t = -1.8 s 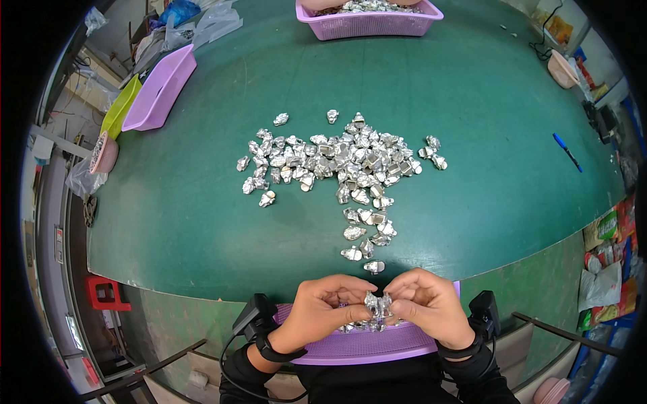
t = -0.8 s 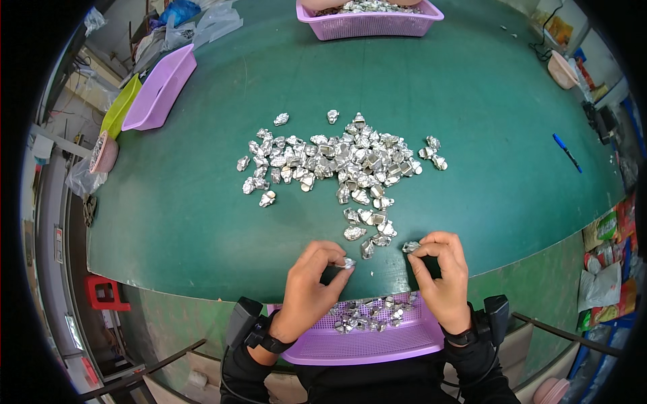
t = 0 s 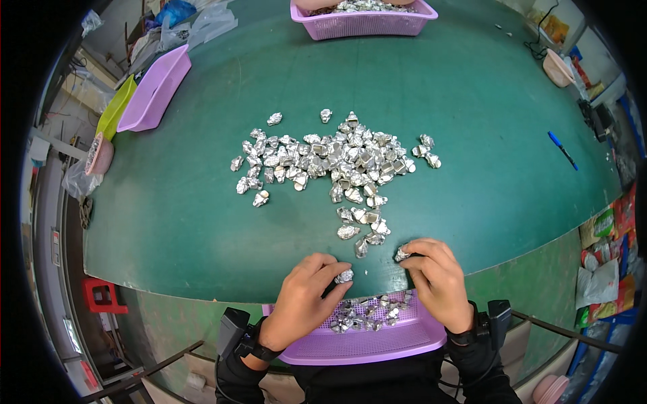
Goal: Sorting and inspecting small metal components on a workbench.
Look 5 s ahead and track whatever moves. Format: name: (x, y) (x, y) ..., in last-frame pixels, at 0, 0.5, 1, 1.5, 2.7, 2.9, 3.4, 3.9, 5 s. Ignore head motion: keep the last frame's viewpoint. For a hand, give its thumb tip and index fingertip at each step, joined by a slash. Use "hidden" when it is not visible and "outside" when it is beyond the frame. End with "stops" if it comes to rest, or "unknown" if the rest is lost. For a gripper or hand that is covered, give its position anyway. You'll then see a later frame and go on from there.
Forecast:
small silver metal clip: (344, 276) (348, 275) (367, 301) (370, 303) hidden hidden hidden hidden hidden
small silver metal clip: (402, 255) (402, 253) (379, 298) (385, 303) hidden hidden hidden hidden hidden
small silver metal clip: (361, 247) (361, 247) (361, 247) (361, 247) (355, 267) (353, 267) (369, 292) (373, 291) hidden
small silver metal clip: (375, 238) (375, 238) (375, 238) (375, 238) (388, 260) (390, 259) (383, 291) (387, 292) hidden
small silver metal clip: (348, 231) (348, 231) (348, 231) (348, 231) (348, 231) (348, 231) (348, 231) (348, 231) (350, 255)
small silver metal clip: (380, 227) (380, 227) (380, 227) (380, 227) (380, 227) (380, 227) (380, 227) (380, 227) (400, 253)
left hand: (346, 287)/(346, 268) (349, 289)/(346, 270) (363, 312)/(362, 292) (365, 315)/(368, 285) (348, 273)/(354, 254) (350, 275)/(350, 255) (363, 301)/(369, 280) (366, 303)/(371, 277) (348, 266)/(341, 250)
right hand: (411, 263)/(410, 257) (396, 263)/(410, 247) (384, 308)/(386, 291) (390, 311)/(385, 286) (394, 268)/(394, 248) (396, 268)/(395, 248) (388, 302)/(384, 280) (393, 298)/(384, 274) (405, 270)/(407, 256)

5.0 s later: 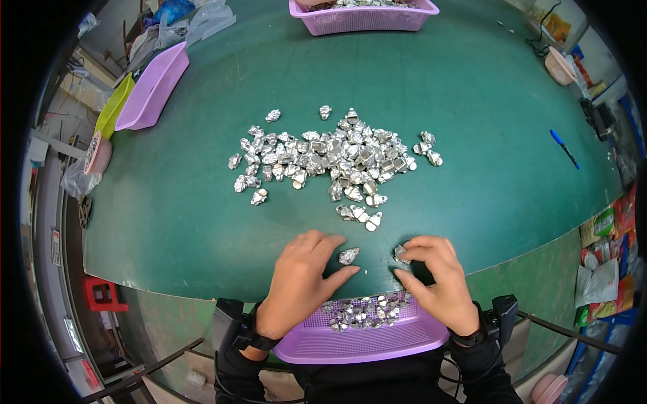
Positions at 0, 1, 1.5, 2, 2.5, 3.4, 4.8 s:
small silver metal clip: (349, 256) (292, 234) stops
small silver metal clip: (400, 254) (414, 252) (410, 258) (386, 295) (388, 294) (390, 312) (394, 310)
small silver metal clip: (345, 212) (348, 239) (352, 254) (372, 293) (374, 293) (375, 311) (378, 315)
left hand: (347, 266)/(340, 249) (342, 255)/(342, 245) (351, 266)/(352, 248) (365, 301)/(369, 281) (366, 306)/(371, 276) (370, 316)/(366, 301) (374, 334)/(375, 301)
right hand: (405, 270)/(407, 256) (410, 262)/(416, 243) (407, 270)/(413, 249) (387, 307)/(392, 291) (389, 306)/(391, 281) (392, 323)/(394, 303) (397, 316)/(390, 289)

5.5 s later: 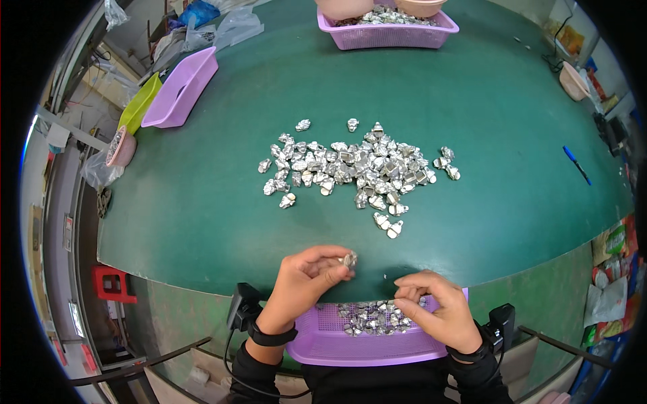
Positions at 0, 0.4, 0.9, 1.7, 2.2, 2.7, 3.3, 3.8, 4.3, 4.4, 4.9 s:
small silver metal clip: (349, 260) (381, 299) (393, 296) (392, 311) (459, 194) (414, 94) hidden hidden hidden hidden hidden
handful of silver metal clips: hidden hidden hidden hidden hidden hidden (415, 181) (410, 233) (414, 229) stops
small silver metal clip: hidden hidden hidden hidden hidden hidden hidden (369, 239) (376, 275) (373, 267) (358, 262)
small silver metal clip: hidden hidden hidden hidden hidden hidden hidden (420, 241) (417, 252) (418, 248) (411, 264)
left hand: (345, 267)/(345, 254) (372, 309)/(378, 287) (382, 316)/(386, 283) (392, 321)/(400, 293) (321, 268)/(320, 256) (295, 258)/(293, 247) (338, 240)/(332, 209) (371, 262)/(370, 241) (376, 283)/(375, 269) (373, 286)/(372, 274) (363, 278)/(356, 273)
right hand: (396, 307)/(397, 286) (386, 310)/(384, 283) (398, 306)/(393, 282) (399, 313)/(387, 289) (471, 203)/(462, 180) (423, 87)/(422, 92) (416, 188)/(410, 172) (425, 244)/(424, 222) (418, 264)/(420, 246) (424, 265)/(427, 247) (425, 272)/(422, 262)

